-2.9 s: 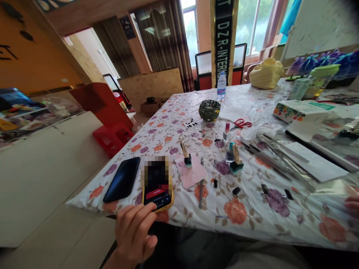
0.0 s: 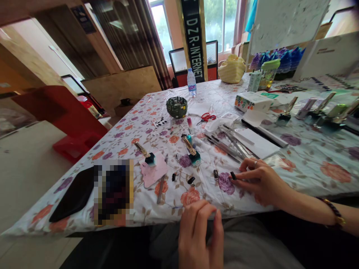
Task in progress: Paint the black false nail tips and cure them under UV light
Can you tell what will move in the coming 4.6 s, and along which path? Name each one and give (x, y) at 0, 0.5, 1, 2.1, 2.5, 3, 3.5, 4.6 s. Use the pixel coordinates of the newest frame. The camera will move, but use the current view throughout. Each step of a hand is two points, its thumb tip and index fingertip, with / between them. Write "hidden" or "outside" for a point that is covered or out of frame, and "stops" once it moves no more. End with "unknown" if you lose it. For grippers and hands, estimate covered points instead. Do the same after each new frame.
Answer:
white handheld UV lamp: (273, 137) (273, 137) (273, 137) (273, 137) (273, 137) (269, 132) (242, 130) (218, 144)
black false nail tip on metal clip: (233, 176) (233, 176) (239, 182) (230, 171) stops
left hand: (212, 219)/(217, 212) (228, 203)/(233, 197) (233, 201)/(237, 191) (214, 207)/(216, 201) (217, 208)/(221, 203) (213, 208)/(215, 204) (192, 196)/(189, 188) (225, 152)/(218, 145)
right hand: (235, 181)/(234, 184) (235, 181)/(234, 184) (239, 191)/(235, 192) (231, 176)/(229, 176) (264, 154)/(263, 151) (272, 135)/(280, 141) (243, 144)/(236, 136) (222, 164)/(220, 150)

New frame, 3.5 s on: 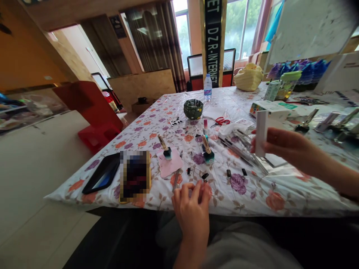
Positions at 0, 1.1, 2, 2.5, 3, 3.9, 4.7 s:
white handheld UV lamp: (261, 133) (258, 138) (256, 144) (247, 138) (248, 143) (252, 143) (254, 145)
left hand: (206, 188)/(203, 181) (243, 150)/(237, 144) (238, 156)/(233, 142) (227, 173)/(223, 162) (231, 188)/(229, 180) (230, 181)/(231, 180) (232, 172)/(223, 159)
right hand: (261, 145)/(254, 138) (239, 161)/(237, 149) (235, 167)/(231, 161) (232, 158)/(228, 149) (236, 157)/(231, 150) (238, 155)/(232, 150) (236, 167)/(228, 162)

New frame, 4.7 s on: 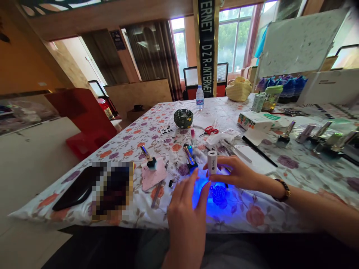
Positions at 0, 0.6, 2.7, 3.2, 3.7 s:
white handheld UV lamp: (212, 164) (207, 165) (200, 154) (201, 156) (204, 160)
small pale green drink carton: (258, 103) (258, 103) hidden hidden (267, 156)
left hand: (208, 188)/(200, 173) (213, 167)/(209, 169) (208, 157)/(204, 157) (208, 158)/(202, 162) (210, 162)/(205, 165)
right hand: (212, 182)/(207, 176) (220, 164)/(214, 158) unknown

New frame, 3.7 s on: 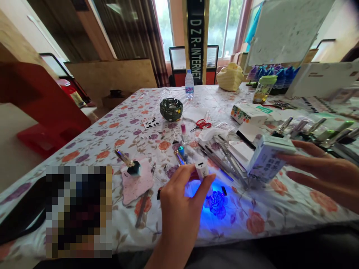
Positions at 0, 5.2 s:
white handheld UV lamp: (203, 172) (204, 180)
small pale green drink carton: (269, 158) (252, 110)
left hand: (211, 176)/(203, 178) (214, 185)/(208, 186)
right hand: (291, 177)/(278, 159) (251, 100)/(257, 92)

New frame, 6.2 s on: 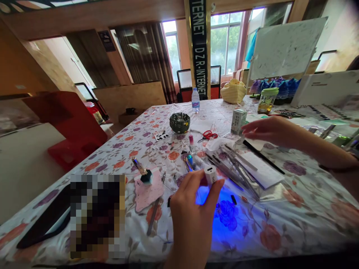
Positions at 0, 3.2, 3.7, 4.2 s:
white handheld UV lamp: (211, 176) (234, 166) (230, 162) (227, 170)
right hand: (245, 134)/(243, 132) (227, 179)/(223, 177) (223, 170)/(222, 172) (222, 180)/(221, 177)

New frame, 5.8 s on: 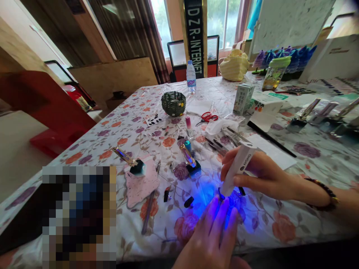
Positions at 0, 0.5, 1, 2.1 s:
white handheld UV lamp: (236, 170) (237, 167) (241, 161) (262, 155)
right hand: (234, 183)/(225, 167) (233, 179)/(224, 166) (236, 172)/(228, 160) (258, 160)/(252, 147)

